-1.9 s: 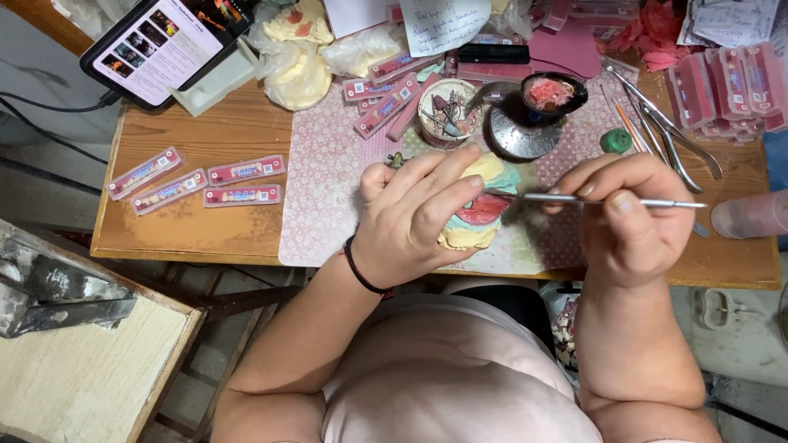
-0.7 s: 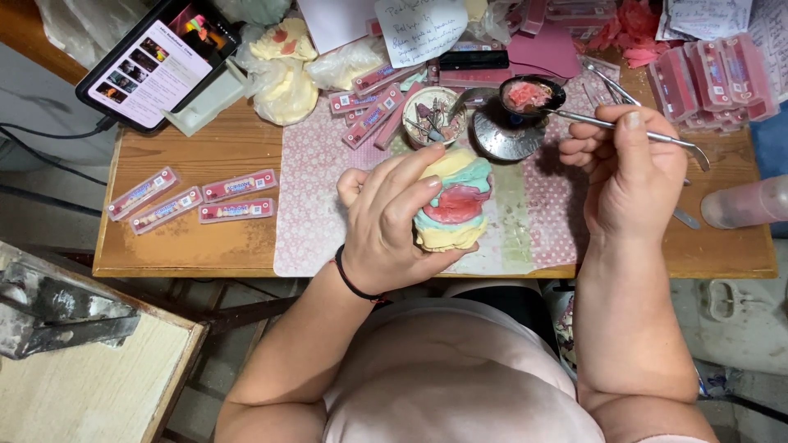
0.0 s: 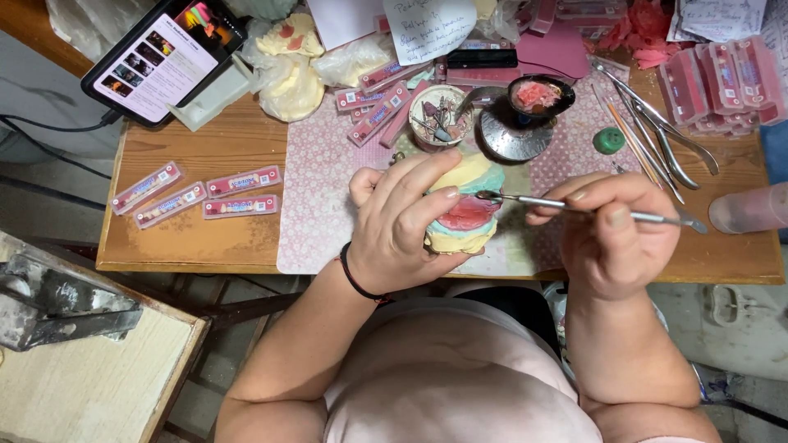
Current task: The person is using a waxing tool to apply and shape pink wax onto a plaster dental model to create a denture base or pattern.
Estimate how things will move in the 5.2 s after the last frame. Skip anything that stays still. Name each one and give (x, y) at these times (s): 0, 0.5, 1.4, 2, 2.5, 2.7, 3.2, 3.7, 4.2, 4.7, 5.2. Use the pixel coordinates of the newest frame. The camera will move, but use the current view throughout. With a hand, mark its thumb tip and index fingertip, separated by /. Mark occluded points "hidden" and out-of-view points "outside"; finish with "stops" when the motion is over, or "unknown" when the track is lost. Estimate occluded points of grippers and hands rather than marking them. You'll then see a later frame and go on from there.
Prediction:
plaster dental model with pink wax on articulator: (464, 207) (465, 208) (463, 208) (461, 214) (465, 227) stops
metal waxing tool with curved tip: (591, 210) (590, 235) (656, 151) (638, 130) (618, 174) (585, 204) (583, 219) (649, 141) (637, 128) (588, 204) (589, 215)
left hand: (474, 252)/(452, 197) (482, 244)/(451, 198) (473, 258)/(445, 194) (474, 259)/(449, 169) (473, 275)/(465, 179) (473, 280)/(465, 188) (473, 281)/(463, 191) (470, 281)/(455, 192) stops
right hand: (606, 209)/(580, 201) (602, 241)/(580, 228) (699, 149)/(661, 140) (645, 115)/(610, 117) (655, 154)/(612, 166) (617, 191)/(583, 200) (603, 217)/(578, 211) (681, 127)/(638, 130) (645, 109)/(609, 113) (626, 189)/(586, 196) (610, 214)/(586, 209)

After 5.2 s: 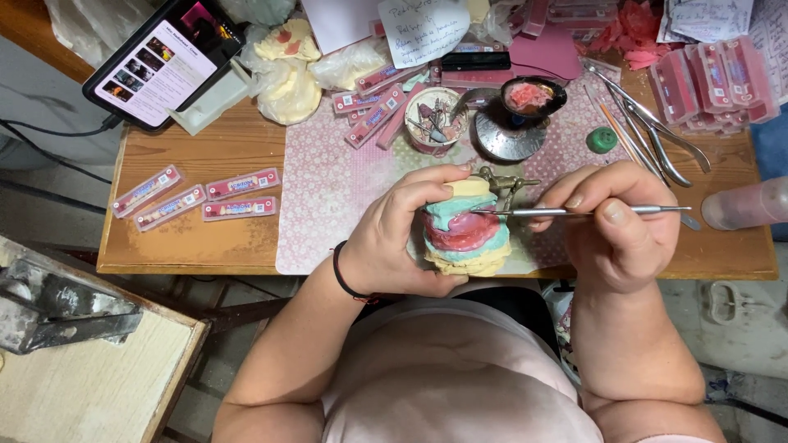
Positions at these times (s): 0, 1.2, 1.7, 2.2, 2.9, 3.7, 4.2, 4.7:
plaster dental model with pink wax on articulator: (465, 228) (465, 226) (462, 228) (462, 227) (460, 227) (454, 223) (444, 222) (443, 215)
metal waxing tool with curved tip: (581, 212) (627, 131) (576, 207) (582, 209) (583, 207) (552, 237) (622, 197) (561, 180)
left hand: (469, 276)/(449, 193) (465, 277)/(435, 192) (466, 280)/(432, 194) (460, 280)/(426, 196) (462, 280)/(424, 194) (471, 269)/(437, 190) (463, 258)/(436, 184) (465, 254)/(432, 179)
right hand: (601, 210)/(578, 206) (656, 114)/(614, 118) (599, 202)/(570, 202) (607, 204)/(583, 201) (608, 204)/(584, 201) (569, 241)/(543, 233) (658, 193)/(610, 189) (546, 221)/(547, 202)

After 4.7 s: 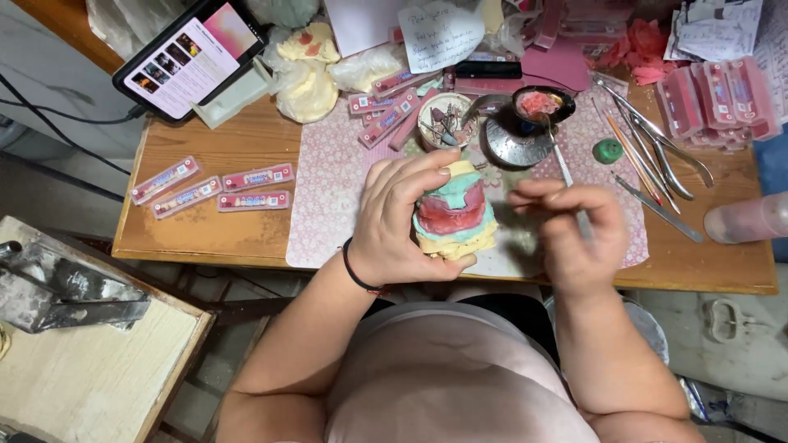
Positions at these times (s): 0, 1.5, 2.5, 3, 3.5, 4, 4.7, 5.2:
plaster dental model with pink wax on articulator: (453, 212) (438, 204) (438, 204) (425, 206) (424, 206) (419, 207) (423, 210) (432, 212)
slim metal wax carving knife: (648, 162) (648, 162) (662, 173) (546, 238) (525, 269) (524, 267) (553, 189) (585, 238)
left hand: (472, 252)/(445, 176) (458, 249)/(430, 154) (452, 255)/(430, 164) (447, 253)/(424, 162) (442, 253)/(424, 161) (440, 253)/(422, 161) (446, 259)/(430, 162) (453, 253)/(439, 167)
right hand: (553, 222)/(554, 204) (621, 180)/(618, 167) (678, 173)/(667, 161) (491, 227)/(524, 232) (468, 242)/(491, 249) (466, 235)/(487, 241) (467, 205)/(490, 202) (527, 227)/(550, 226)

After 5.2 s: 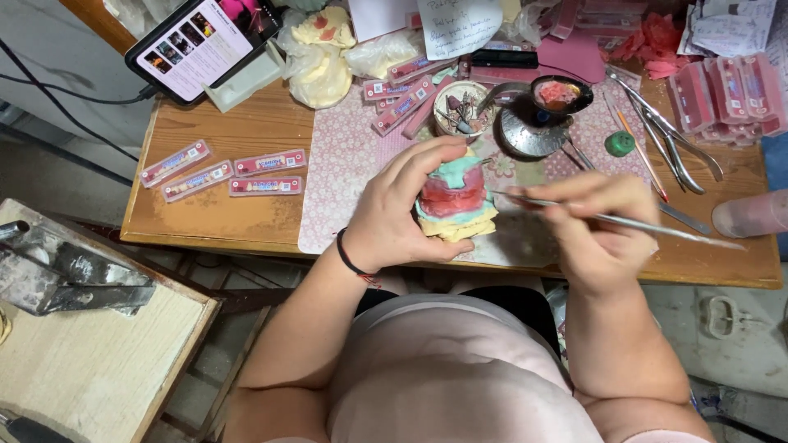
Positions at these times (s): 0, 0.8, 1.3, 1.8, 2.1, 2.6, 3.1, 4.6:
plaster dental model with pink wax on articulator: (453, 197) (488, 189) (503, 195) (485, 190) (470, 189) (470, 185) (455, 181) (455, 181)
slim metal wax carving knife: (616, 220) (560, 293) (634, 219) (709, 223) (674, 145) (666, 173) stops
left hand: (472, 238)/(463, 151) (494, 233)/(500, 145) (514, 242)/(518, 149) (506, 244)/(490, 144) (490, 252)/(466, 141) (479, 264)/(455, 126) (434, 155)/(436, 105) (471, 243)/(446, 201)
right hand: (551, 212)/(574, 210) (512, 247)/(532, 258) (539, 213)/(552, 215) (626, 217)/(650, 207) (672, 169)/(689, 156) (625, 170)/(611, 169) (482, 216)/(480, 185) (492, 184)/(487, 181)

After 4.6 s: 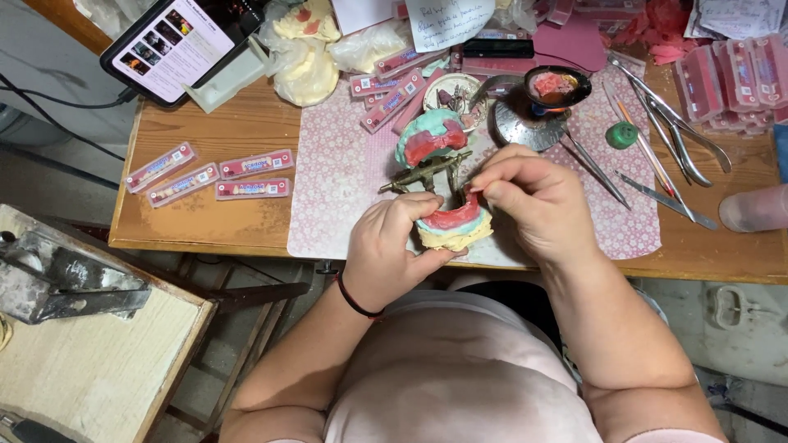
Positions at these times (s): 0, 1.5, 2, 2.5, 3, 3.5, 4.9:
plastic torch bottle with pink liquid: (755, 209) (755, 209) (755, 209) (755, 209) (755, 209) (755, 209) (515, 253)
left hand: (460, 247)/(434, 204) (460, 242)/(450, 199) (473, 248)/(468, 198) (468, 250)/(464, 197) (453, 246)/(442, 207) (460, 255)/(443, 196) (457, 249)/(435, 173)
right hand: (482, 185)/(477, 182) (656, 94)/(666, 87) (471, 243)/(478, 193) (462, 247)/(473, 192) (464, 243)/(467, 194) (527, 237)/(534, 221) (491, 278)/(520, 223)

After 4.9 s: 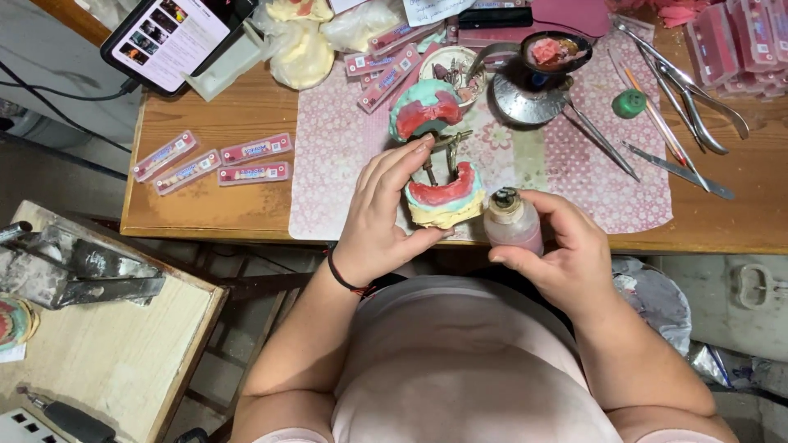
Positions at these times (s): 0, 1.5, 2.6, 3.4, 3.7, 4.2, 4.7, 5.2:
metal waxing tool with curved tip: (603, 141) (603, 141) (657, 88) (600, 162) (534, 191) (541, 187) (563, 175) (652, 89)
plastic torch bottle with pink liquid: (512, 225) outside (760, 167) stops
left hand: (453, 224)/(427, 146) (468, 217)/(464, 169) (446, 216)/(464, 171) (448, 211)/(465, 171) (458, 211)/(464, 170) (451, 213)/(465, 171) (466, 218)/(465, 169) (454, 217)/(463, 170)
right hand: (490, 254)/(519, 197) (786, 173)/outside (663, 82)/(645, 72) (611, 157)/(589, 159) (550, 189)/(533, 189) (556, 188)/(543, 186) (570, 179)/(561, 171) (660, 73)/(643, 76)

